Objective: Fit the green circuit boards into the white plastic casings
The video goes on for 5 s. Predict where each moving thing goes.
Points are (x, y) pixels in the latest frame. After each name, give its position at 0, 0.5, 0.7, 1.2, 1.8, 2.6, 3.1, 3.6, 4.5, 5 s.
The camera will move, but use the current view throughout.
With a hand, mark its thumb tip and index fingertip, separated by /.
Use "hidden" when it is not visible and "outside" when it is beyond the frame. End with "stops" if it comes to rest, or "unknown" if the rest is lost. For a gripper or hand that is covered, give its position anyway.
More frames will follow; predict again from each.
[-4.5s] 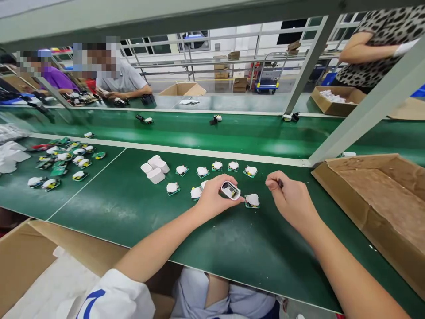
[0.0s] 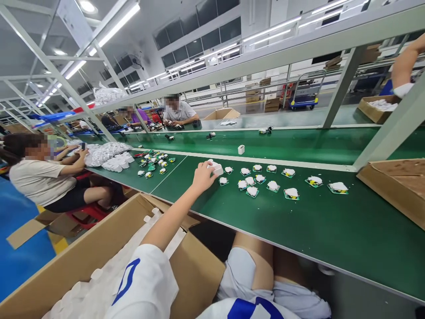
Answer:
black tweezers: hidden hidden hidden (346, 168) (323, 181) (314, 173) (309, 177) (321, 175) (309, 181) (316, 175)
white plastic casing: (216, 168) (252, 171) (266, 169) (271, 176) (286, 180) (273, 184) (278, 193) (281, 189) (280, 190) (278, 184)
green circuit board: (338, 188) hidden hidden hidden (306, 171) (297, 178) (292, 174) (298, 173) (291, 176) (300, 172)
left hand: (217, 175)/(218, 172) (254, 174)/(250, 173) (280, 168)/(271, 166) (283, 182)/(267, 169) (292, 190)/(288, 174) (288, 187)/(280, 181) (293, 178)/(288, 188) (291, 178)/(289, 176) (286, 172)/(287, 185) (288, 177)/(278, 164)

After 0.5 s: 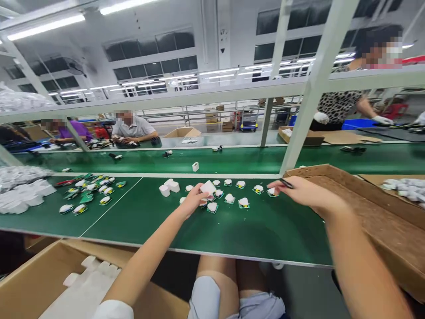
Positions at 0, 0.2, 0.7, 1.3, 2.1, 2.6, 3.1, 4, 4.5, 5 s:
black tweezers: hidden hidden (272, 178) (259, 190) (254, 185) (250, 189) (257, 186) (251, 191) (254, 186) (253, 191)
white plastic casing: (208, 189) (219, 185) (225, 191) (236, 193) (227, 198) (231, 206) (232, 202) (232, 203) (230, 198) (227, 192)
green circuit board: hidden hidden hidden (247, 184) (244, 190) (238, 187) (243, 186) (238, 189) (244, 185) (245, 183)
left hand: (209, 191)/(207, 191) (229, 183)/(224, 182) (234, 195)/(222, 185) (241, 201)/(237, 187) (238, 199)/(232, 195) (240, 191)/(239, 200) (238, 192)/(237, 189) (234, 186)/(237, 197) (236, 190)/(229, 179) (238, 196)/(224, 182)

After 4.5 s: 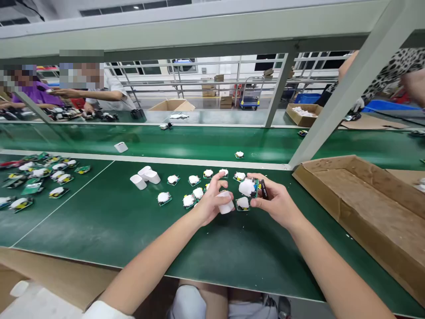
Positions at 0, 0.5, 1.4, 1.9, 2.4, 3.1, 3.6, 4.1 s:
black tweezers: (264, 190) (262, 196) (261, 217) (265, 216) (255, 187) (260, 194) (269, 197) (254, 208)
white plastic casing: (226, 203) (221, 192) (224, 192) (227, 197) (232, 203) (225, 199) (229, 202) (229, 207)
green circuit board: (248, 187) (250, 184) (247, 198) (249, 192) (245, 191) (248, 189) (248, 198) (237, 207)
left hand: (236, 195)/(226, 173) (238, 199)/(218, 177) (241, 202)/(229, 182) (242, 209)/(234, 189) (245, 217)/(239, 198) (237, 204)/(232, 192) (241, 210)/(235, 196) (244, 217)/(241, 204)
right hand: (246, 201)/(243, 178) (257, 181)/(244, 181) (251, 178)/(235, 195) (239, 188)/(243, 193) (240, 194)/(246, 193) (248, 188)/(245, 178) (243, 206)/(245, 184) (236, 215)/(230, 198)

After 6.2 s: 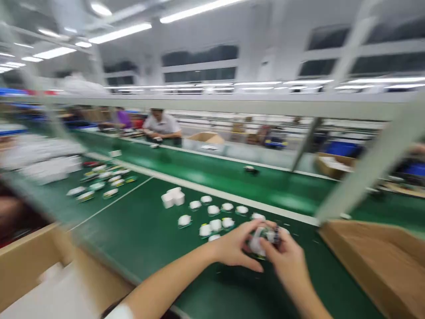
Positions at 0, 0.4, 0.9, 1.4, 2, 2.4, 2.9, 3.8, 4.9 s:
black tweezers: hidden (291, 243) (281, 253) (280, 254) (275, 255) (272, 248) (268, 240) hidden (274, 234)
white plastic casing: (256, 243) (256, 238) (256, 243) (256, 244) (253, 244) (253, 248) (252, 238) (248, 239) (249, 238)
green circuit board: hidden (276, 239) (263, 244) (262, 246) (260, 248) (259, 251) (256, 240) (255, 240) (252, 238)
left hand: (272, 280)/(276, 225) (262, 258)/(262, 232) (262, 262)/(267, 237) (264, 261)/(267, 236) (262, 257)/(264, 237) (257, 251)/(264, 238) (251, 243)/(260, 233) (246, 243)/(258, 230) (259, 252)/(253, 229)

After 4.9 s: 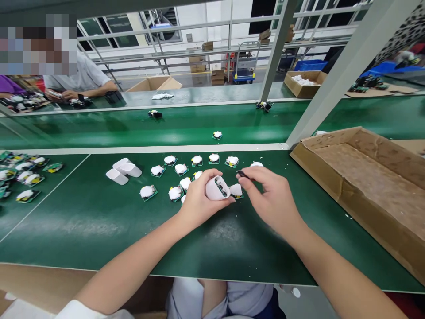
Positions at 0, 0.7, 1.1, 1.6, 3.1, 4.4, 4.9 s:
black tweezers: (243, 175) (267, 179) (272, 179) (266, 182) (269, 174) (265, 182) hidden
white plastic casing: (218, 188) (224, 202) (224, 202) (225, 205) (224, 203) (225, 195) (223, 188)
green circuit board: (222, 187) (229, 202) (229, 202) (230, 205) (225, 202) (225, 195) (224, 188)
left hand: (231, 197)/(222, 177) (230, 212)/(237, 193) (230, 213)/(237, 194) (230, 213)/(238, 196) (237, 219)/(237, 191) (242, 214)/(232, 184) (234, 197)/(227, 183)
right hand: (243, 175)/(236, 176) (264, 173)/(266, 176) (269, 172)/(270, 176) (262, 175)/(260, 182) (277, 163)/(277, 166) (268, 173)/(269, 177) (242, 182)/(229, 179)

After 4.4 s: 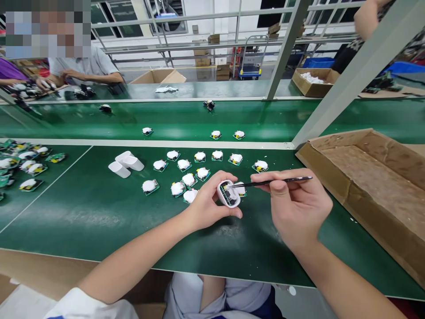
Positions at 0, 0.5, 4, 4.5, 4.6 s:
white plastic casing: (228, 193) (226, 186) (124, 124) stops
green circuit board: (238, 135) (238, 135) (190, 141) (290, 157) (291, 154)
left hand: (245, 213)/(236, 182) (238, 196)/(231, 181) unknown
right hand: (277, 173)/(278, 177) (247, 181)/(234, 178) (193, 151)/(195, 144) (269, 162)/(277, 151) (274, 160)/(281, 151)

